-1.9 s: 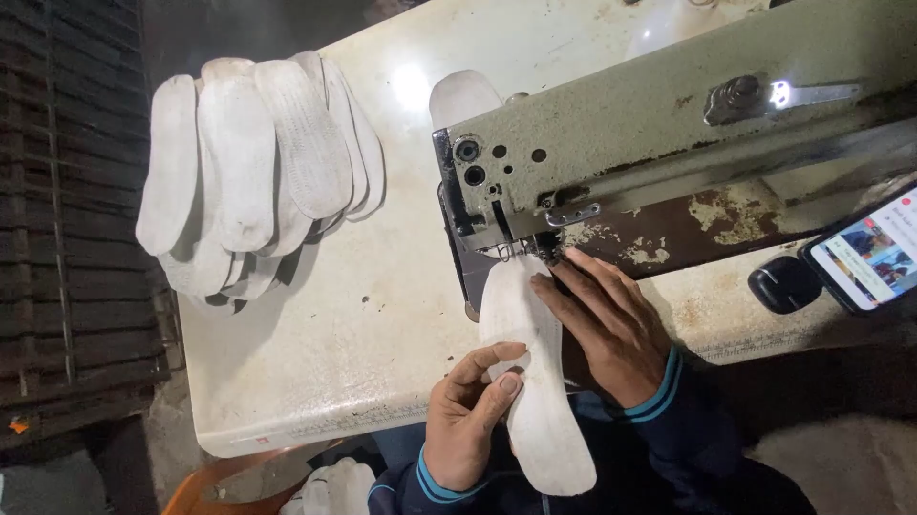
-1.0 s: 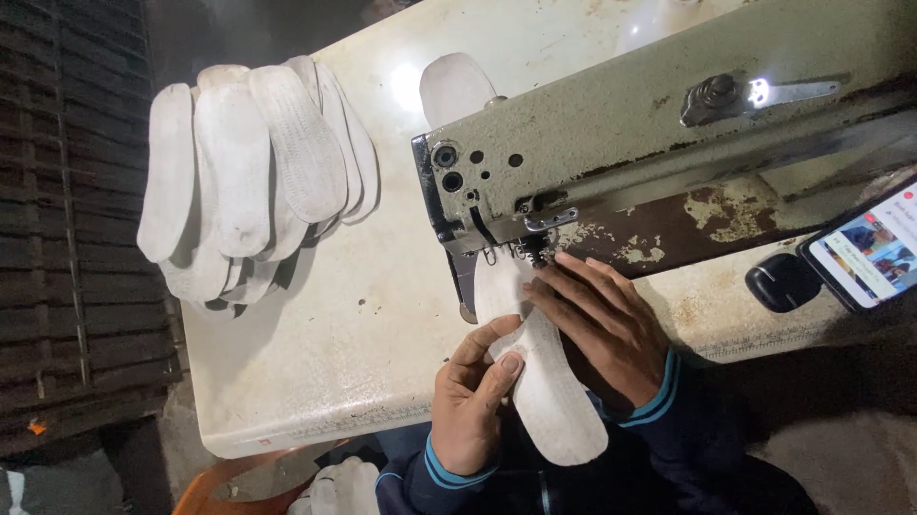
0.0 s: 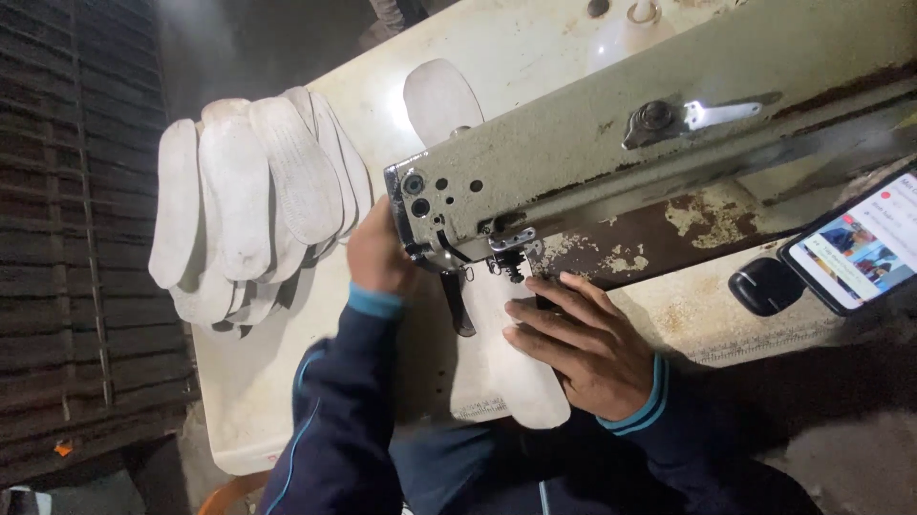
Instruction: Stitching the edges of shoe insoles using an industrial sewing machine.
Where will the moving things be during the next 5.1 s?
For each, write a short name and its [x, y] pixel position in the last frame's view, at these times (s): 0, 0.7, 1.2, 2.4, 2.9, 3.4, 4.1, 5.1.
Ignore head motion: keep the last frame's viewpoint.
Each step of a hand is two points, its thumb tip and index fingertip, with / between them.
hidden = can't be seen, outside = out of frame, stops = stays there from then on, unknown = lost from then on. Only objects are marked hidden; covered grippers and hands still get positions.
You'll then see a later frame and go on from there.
white fabric insole: [446, 112] [335, 116] [289, 164] stops
white fabric insole: [510, 332] [507, 322] [496, 303] [504, 264] [478, 258] [482, 249] [488, 258] [496, 282]
white fabric insole: hidden hidden hidden hidden outside [232, 503] [474, 429] [507, 414]
left hand: [415, 226]/[408, 208] [339, 135]/[329, 143] [164, 371]/[157, 371] [390, 504]/[364, 505] outside outside [437, 416]/[445, 395] [468, 400]/[472, 366]
right hand: [542, 335]/[510, 333] [541, 353]/[509, 332] [561, 349]/[508, 335] [552, 332]/[531, 325] [528, 337]/[510, 320] [540, 325]/[514, 315] [524, 320]/[517, 304] [526, 317]/[515, 299]

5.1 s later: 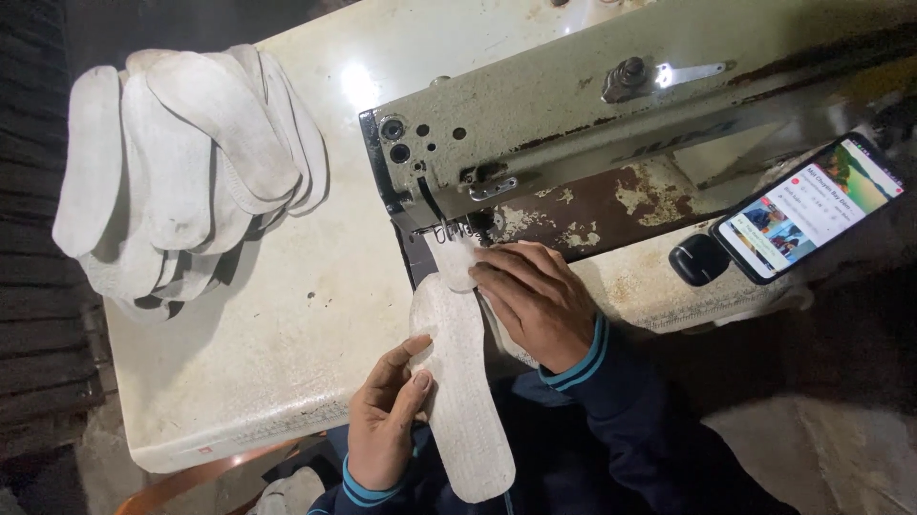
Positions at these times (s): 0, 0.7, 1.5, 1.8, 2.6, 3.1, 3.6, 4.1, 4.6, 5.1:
white fabric insole: [453, 255] [453, 248] [449, 242] [449, 240] [411, 79] [411, 79] [411, 79] [416, 73] [216, 153] [216, 153]
white fabric insole: [461, 386] [466, 381] [475, 374] [475, 370] [476, 353] [477, 335] [471, 325] [468, 319] [464, 306] [459, 284]
left hand: [423, 373]/[426, 341] [431, 372]/[430, 334] [439, 366]/[440, 328] [438, 361]/[441, 324] [439, 341]/[443, 307] [445, 323]/[445, 288] [362, 214]/[370, 187] [386, 129]/[387, 134] [175, 172]/[105, 139] [184, 493]/[155, 507]
right hand: [482, 288]/[472, 269] [488, 279]/[480, 257] [493, 278]/[477, 259] [492, 279]/[478, 260] [499, 279]/[483, 252] [495, 291]/[463, 276] [504, 288]/[463, 278] [503, 296]/[463, 286] [513, 294]/[466, 286] [521, 308]/[458, 298]

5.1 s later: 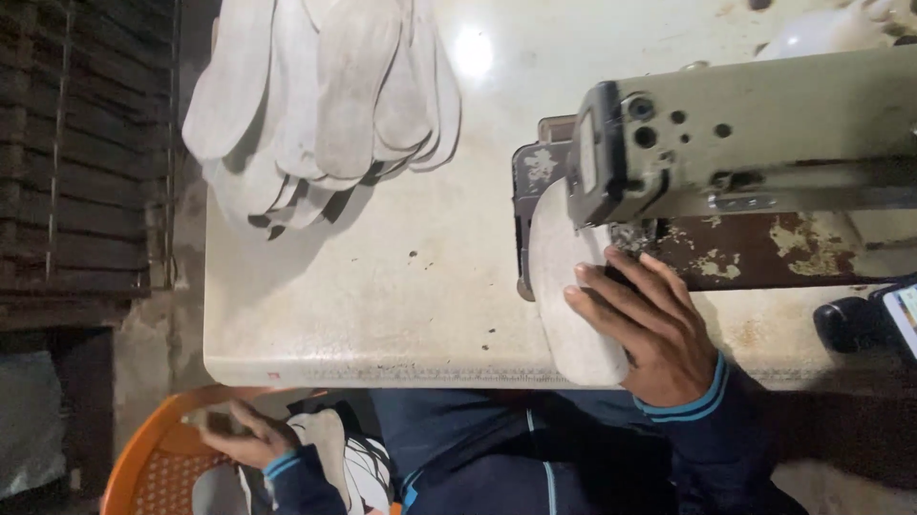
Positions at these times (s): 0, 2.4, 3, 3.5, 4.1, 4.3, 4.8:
white fabric insole: [570, 279] [556, 236] [566, 230] [566, 228] [562, 224] [563, 222] [557, 217]
grayish fabric insole: hidden hidden [463, 356] [503, 354] [512, 360] stops
right hand: [627, 319]/[571, 294] [593, 310]/[570, 284] [592, 311]/[583, 277] [594, 311]/[584, 277] [591, 305]/[583, 276] [590, 304]/[582, 277] [584, 295]/[579, 272]

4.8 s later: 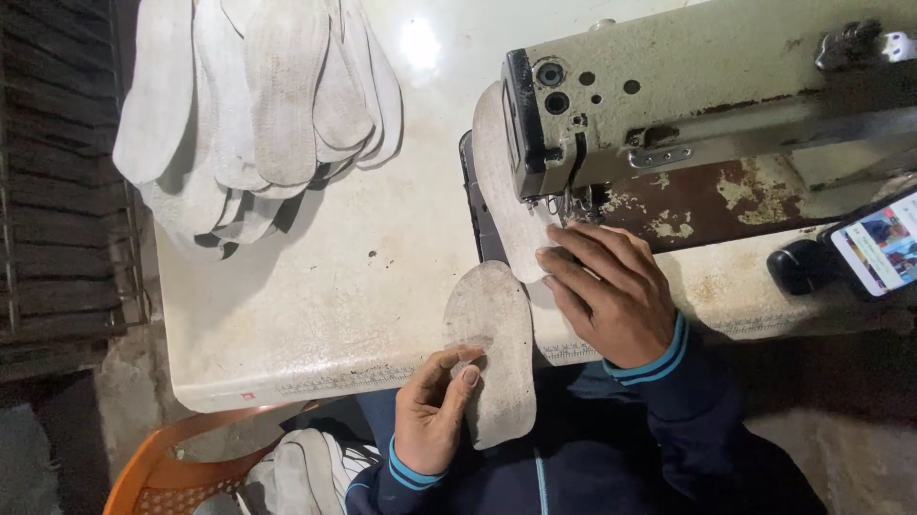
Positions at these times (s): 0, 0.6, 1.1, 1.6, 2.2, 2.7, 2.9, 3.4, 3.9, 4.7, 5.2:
white fabric insole: [512, 200] [506, 194] [510, 191] [527, 212] [535, 217] [537, 210] [537, 209] [526, 30] [526, 30] [526, 30] [495, 29]
grayish fabric insole: [493, 353] [503, 352] [520, 355] [534, 358] [543, 351] [543, 342] [545, 340] [545, 332] [544, 325] [541, 300] [546, 302]
left hand: [473, 372]/[478, 356] [485, 372]/[490, 352] [498, 369]/[504, 349] [507, 358]/[514, 339] [508, 347]/[516, 328] [508, 334]/[516, 314] [509, 331]/[518, 311] [507, 320]/[516, 299] [509, 314]/[516, 289] [489, 281]/[491, 269] [469, 128]/[457, 81]
right hand: [550, 275]/[541, 253] [544, 266]/[542, 236] [549, 261]/[562, 230] [565, 254]/[563, 230] [580, 253]/[567, 228] [591, 256]/[569, 233] [594, 259]/[567, 234] [588, 263]/[563, 242] [582, 264]/[564, 244] [579, 274]/[542, 265] [563, 279]/[541, 267]

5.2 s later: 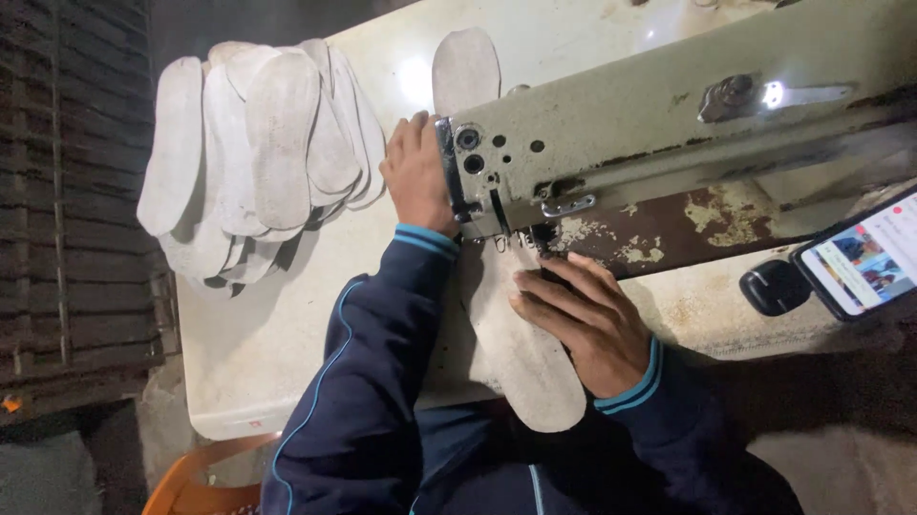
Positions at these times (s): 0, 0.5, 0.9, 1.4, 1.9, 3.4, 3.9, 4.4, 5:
white fabric insole: [467, 79] [464, 84] [458, 83] [359, 62] [310, 155] stops
grayish fabric insole: [521, 332] [517, 328] [515, 319] [510, 309] [492, 276] [484, 259] [483, 248] stops
curled white fabric insole: hidden hidden hidden hidden hidden hidden hidden [195, 478] [458, 413]
left hand: [454, 167]/[438, 126] [458, 147]/[449, 124] [429, 125]/[417, 103] [341, 122]/[335, 92] [134, 383]/[104, 380] unknown
right hand: [537, 310]/[516, 298] [532, 317]/[511, 300] [532, 320]/[512, 302] [533, 330]/[512, 307] [555, 323]/[508, 313] [536, 319]/[497, 301] [531, 316]/[501, 299] [532, 322]/[510, 294] [524, 320]/[514, 302]

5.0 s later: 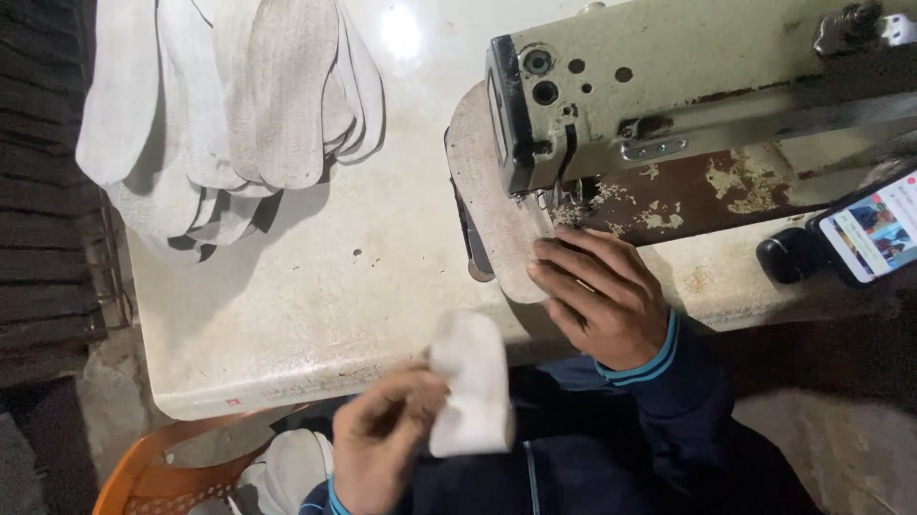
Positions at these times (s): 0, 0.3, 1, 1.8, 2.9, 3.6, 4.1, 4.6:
grayish fabric insole: [499, 200] [504, 214] [501, 209] [504, 201] [507, 204] [515, 211] [516, 209] [498, 31]
curled white fabric insole: [470, 383] [492, 377] [509, 340] [497, 311] [532, 313] [542, 307] stops
left hand: [431, 400]/[441, 394] [460, 365]/[459, 334] [471, 348]/[476, 312] [482, 341]/[471, 295] [529, 333]/[512, 285] [534, 325]/[517, 274] [535, 320]/[519, 267] [533, 305]/[517, 253]
right hand: [542, 285]/[532, 266] [542, 289]/[533, 260] [557, 292]/[525, 266] [554, 276]/[542, 249] [555, 271]/[548, 245] stops

